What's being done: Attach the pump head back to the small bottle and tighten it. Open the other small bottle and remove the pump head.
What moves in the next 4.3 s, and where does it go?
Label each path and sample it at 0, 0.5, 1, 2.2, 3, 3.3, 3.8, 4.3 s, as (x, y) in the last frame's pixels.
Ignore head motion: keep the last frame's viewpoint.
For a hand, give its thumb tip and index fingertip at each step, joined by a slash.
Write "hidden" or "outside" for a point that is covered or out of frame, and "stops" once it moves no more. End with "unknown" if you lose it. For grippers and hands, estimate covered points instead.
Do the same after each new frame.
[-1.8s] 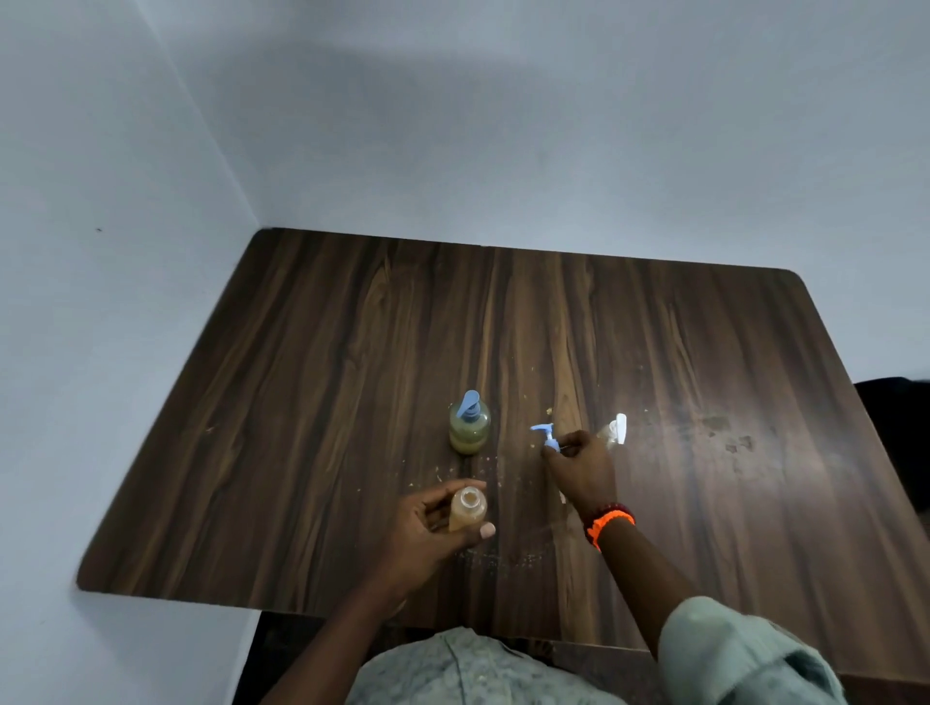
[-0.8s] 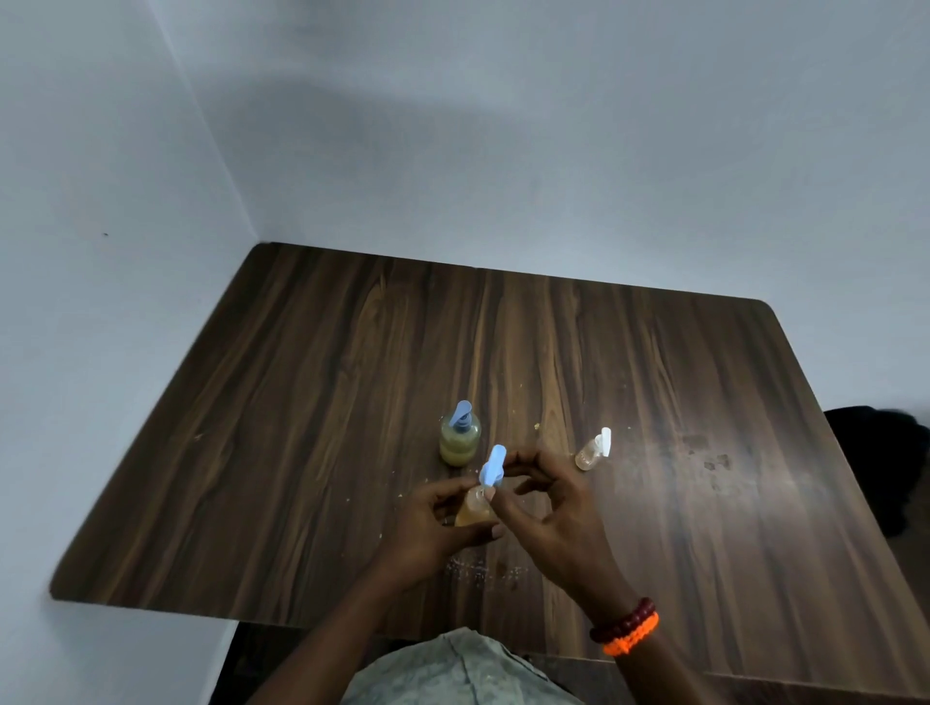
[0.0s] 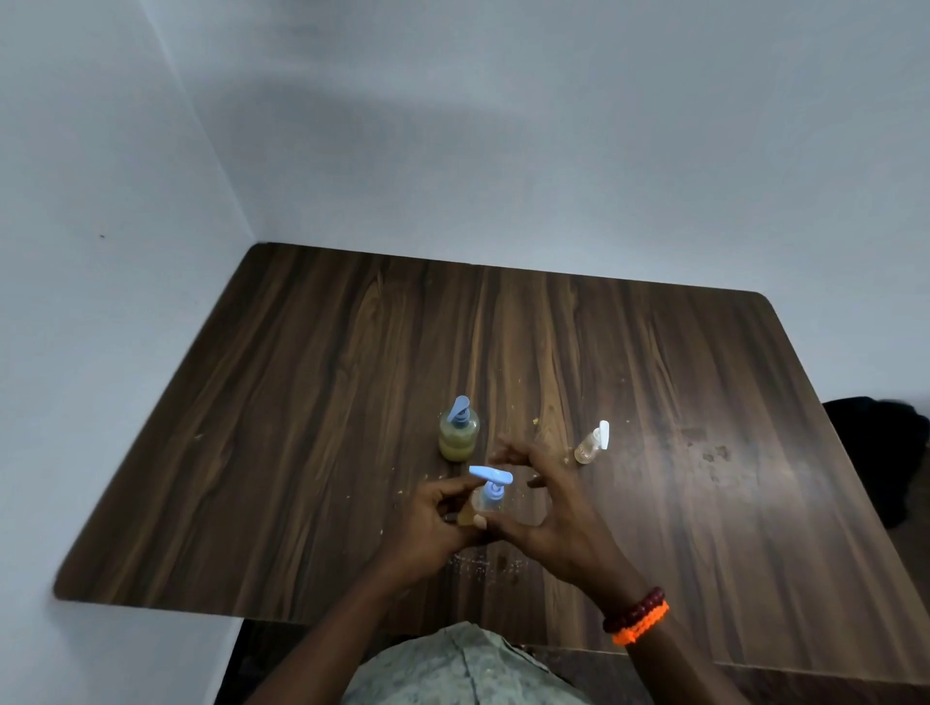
small bottle of orange liquid: (478, 507) (478, 515) (486, 518) (525, 453) stops
small blue pump head: (493, 484) (508, 497) (509, 506) (529, 440) stops
small clear bottle: (586, 451) (586, 451) (586, 451) (586, 451) (604, 458) (549, 510) (518, 519) (521, 527)
white pump head: (602, 435) (602, 435) (602, 435) (602, 435) (621, 428) (571, 463) (546, 487) (553, 490)
left hand: (503, 521)/(502, 478) (507, 521)/(509, 478) (501, 538)/(510, 492) (541, 462)/(529, 439) (532, 491)/(523, 471) (540, 485)/(549, 468) (534, 492)/(516, 480) (533, 497)/(523, 476)
right hand: (481, 517)/(497, 449) (480, 512)/(529, 423) (489, 520)/(518, 451) (598, 491)/(614, 464) (585, 462)/(587, 454) (529, 510)/(525, 502) (495, 522)/(495, 514) (500, 520)/(501, 515)

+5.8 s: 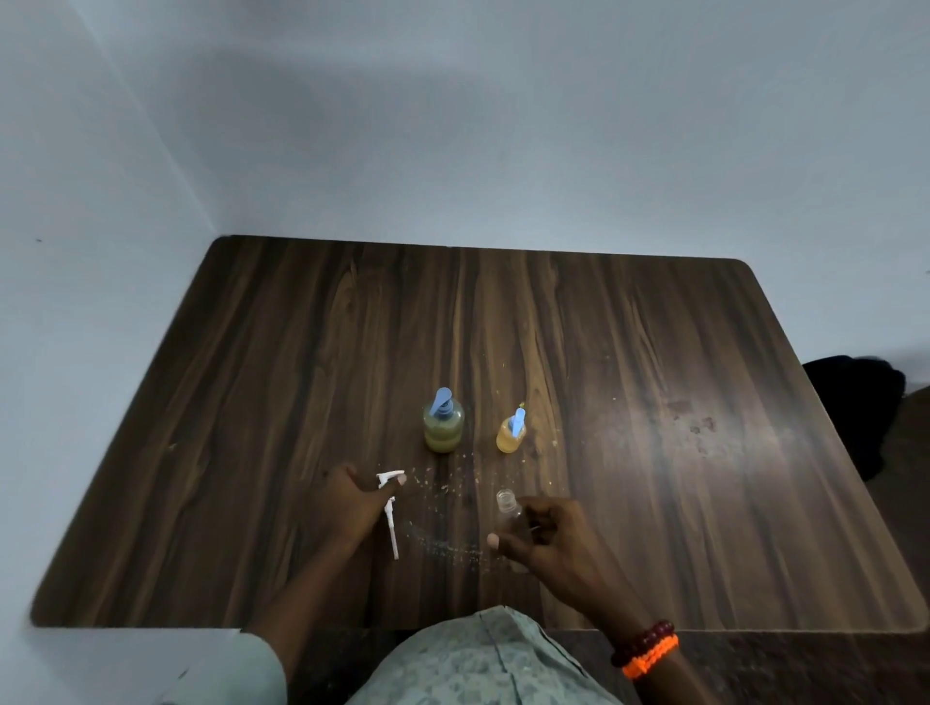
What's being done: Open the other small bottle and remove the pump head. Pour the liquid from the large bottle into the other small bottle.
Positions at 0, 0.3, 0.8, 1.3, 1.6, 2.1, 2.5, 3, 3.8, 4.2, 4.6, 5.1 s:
small clear bottle: (513, 526) (515, 525) (514, 528) (526, 538) (522, 538) (521, 532) (523, 536) (523, 526) (506, 511) (500, 498) (498, 494) (500, 489)
white pump head: (389, 501) (384, 526) (384, 526) (384, 526) (384, 526) (384, 526) (384, 526) (384, 526) hidden hidden hidden hidden
large green pump bottle: (443, 424) (443, 424) (446, 447) (450, 461) (427, 495) (419, 607) (424, 606) (434, 607) (425, 545) (416, 532) (419, 529) (424, 524)
left hand: (401, 479)/(373, 488) (435, 465)/(423, 387) (457, 474)/(430, 425) (478, 477)/(454, 439) (463, 494)/(456, 453) (429, 522)/(438, 476) (451, 541)/(421, 457) (482, 598)/(452, 469) (465, 575)/(479, 449) (452, 559)/(470, 443) (456, 553)/(475, 445) (455, 548)/(480, 439)
right hand: (493, 530)/(502, 536) (493, 528)/(502, 531) (494, 533)/(501, 533) (504, 543)/(509, 540) (498, 546)/(504, 542) (498, 543)/(497, 529) (500, 546)/(501, 533) (500, 535)/(498, 514) (483, 522)/(486, 483) (478, 510)/(479, 478) (477, 510)/(478, 479) (476, 503)/(481, 475)

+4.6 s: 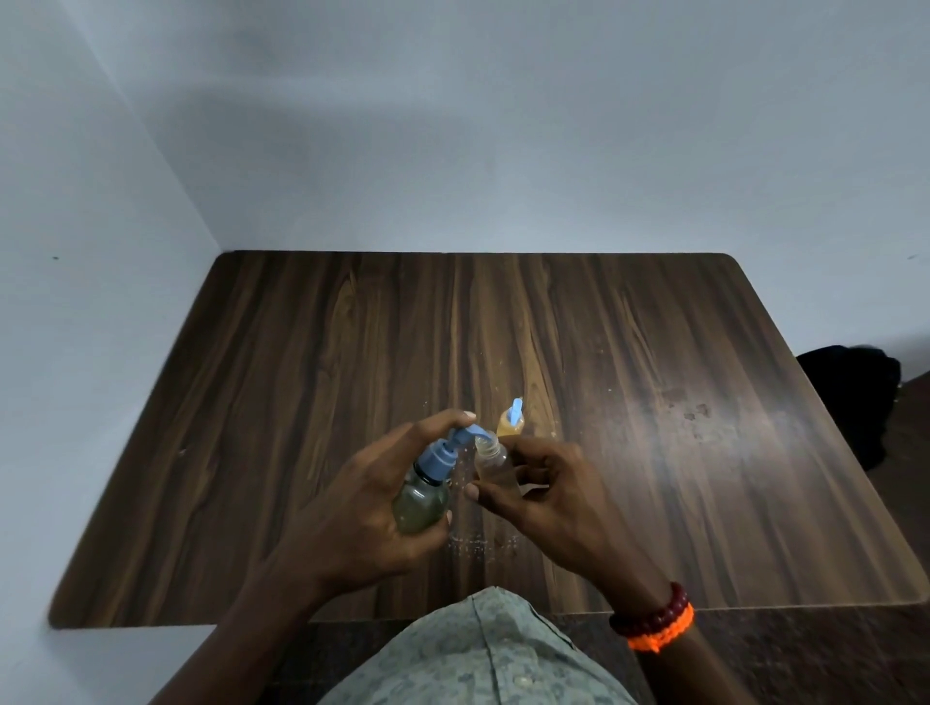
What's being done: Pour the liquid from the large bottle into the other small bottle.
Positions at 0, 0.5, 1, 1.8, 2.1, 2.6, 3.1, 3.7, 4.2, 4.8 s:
small clear bottle: (496, 468) (497, 463) (497, 463) (494, 468) (496, 469) (489, 447) (488, 454) (492, 459) stops
large green pump bottle: (421, 499) (426, 495) (426, 494) (428, 491) (427, 491) (430, 474) (429, 477) (430, 479) stops
left hand: (457, 521)/(471, 417) (456, 517)/(475, 412) (454, 518)/(476, 417) (458, 512)/(478, 415) (457, 515)/(478, 411) (455, 495)/(472, 388) (452, 499)/(470, 399) (455, 502)/(477, 402) (457, 511)/(481, 406) (462, 507)/(476, 405)
right hand: (476, 482)/(476, 455) (475, 475)/(478, 451) (475, 474)/(478, 452) (473, 476)/(477, 455) (475, 478)/(477, 454) (469, 454)/(472, 429) (469, 460)/(472, 435) (474, 468)/(475, 438) stops

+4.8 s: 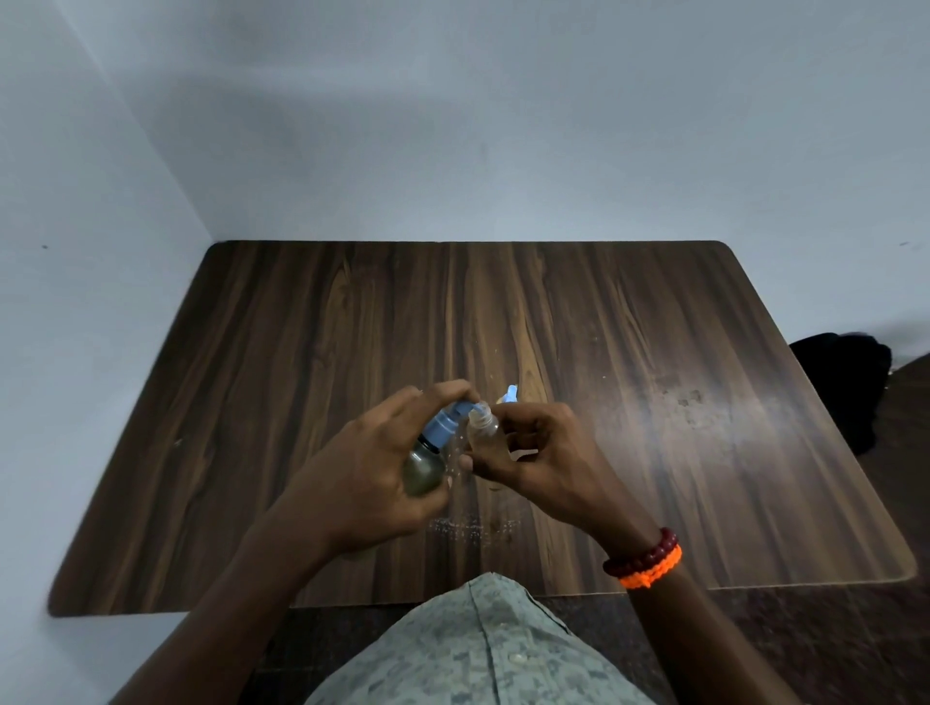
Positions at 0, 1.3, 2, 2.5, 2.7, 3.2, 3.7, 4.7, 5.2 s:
small clear bottle: (488, 443) (494, 458) (494, 470) (489, 478) (486, 486) (479, 484) (481, 474) (492, 461) (498, 463)
large green pump bottle: (423, 467) (425, 494) (423, 526) (409, 555) (406, 567) (391, 569) (396, 547) (426, 511) (437, 511)
left hand: (458, 487)/(471, 387) (457, 501)/(480, 405) (456, 516)/(483, 405) (453, 532)/(480, 418) (452, 538)/(478, 435) (444, 541)/(469, 432) (446, 523)/(471, 417) (457, 513)/(481, 401) (465, 523)/(493, 413)
right hand: (468, 453)/(467, 424) (473, 467)/(472, 435) (471, 478)/(471, 450) (466, 487)/(467, 456) (463, 495)/(463, 465) (457, 497)/(456, 465) (461, 485)/(461, 455) (472, 472)/(471, 439) (477, 476)/(476, 445)

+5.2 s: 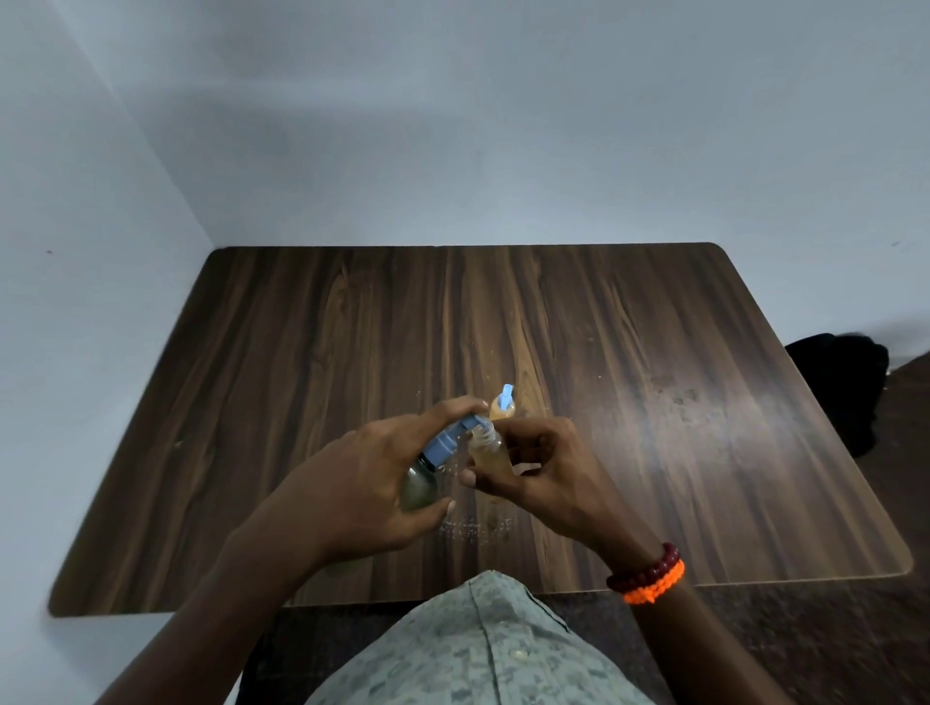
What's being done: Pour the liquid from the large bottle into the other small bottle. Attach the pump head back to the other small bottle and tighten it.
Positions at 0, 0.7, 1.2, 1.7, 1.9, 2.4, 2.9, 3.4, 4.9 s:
small clear bottle: (490, 455) (502, 433) (525, 409) (531, 413) (530, 416) (530, 430) (514, 456) (471, 466) (471, 444)
white pump head: hidden hidden (392, 451) (392, 451) (392, 451) (385, 462) (375, 418) (351, 323) (395, 358)
large green pump bottle: hidden hidden (451, 267) (427, 349) (430, 357) (420, 379) stops
left hand: (456, 512)/(482, 404) (462, 478)/(472, 352) (457, 429)/(432, 339) (444, 414)/(430, 359) (446, 418)/(435, 370) (404, 459)/(376, 462) (384, 417)/(377, 414) (394, 371)/(380, 350) (481, 418)/(468, 385)
right hand: (469, 468)/(468, 438) (484, 446)/(482, 417) (507, 431)/(508, 394) (514, 433)/(517, 396) (513, 437)/(516, 399) (512, 453)/(516, 415) (493, 479)/(498, 444) (452, 479)/(455, 446) (452, 446)/(471, 426)

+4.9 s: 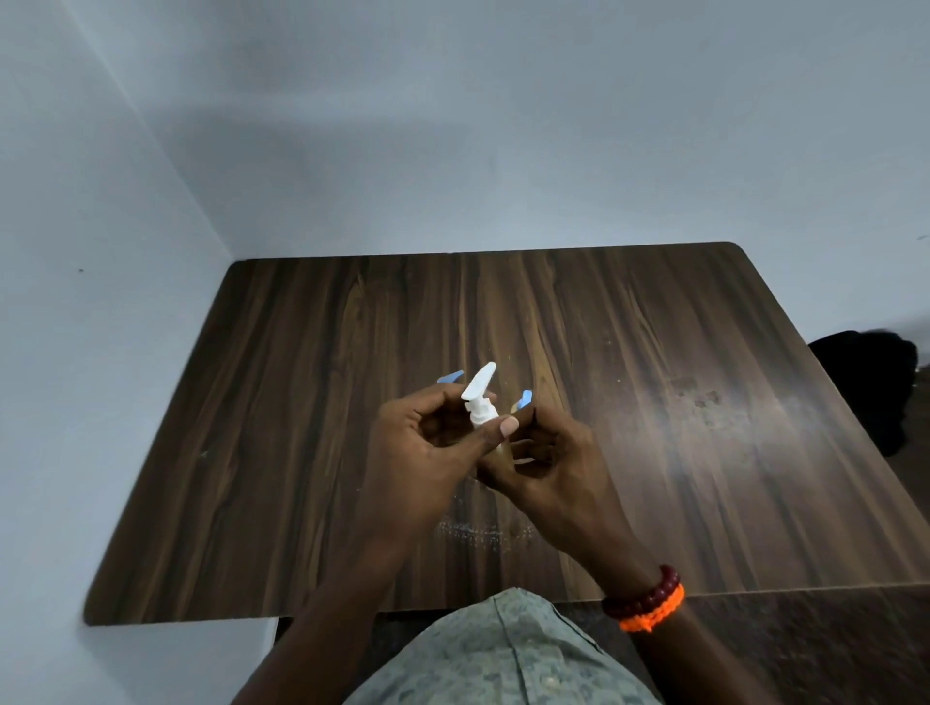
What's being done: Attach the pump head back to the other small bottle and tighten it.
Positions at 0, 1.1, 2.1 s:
small clear bottle: (497, 454) (545, 459) (587, 408)
white pump head: (481, 400) (590, 416) (619, 353)
large green pump bottle: (449, 382) (449, 382) (456, 401)
left hand: (509, 429)/(494, 395) (539, 443)/(552, 410) (476, 425)/(446, 407)
right hand: (478, 456)/(497, 436) (531, 472)/(525, 441) (582, 408)/(588, 404)

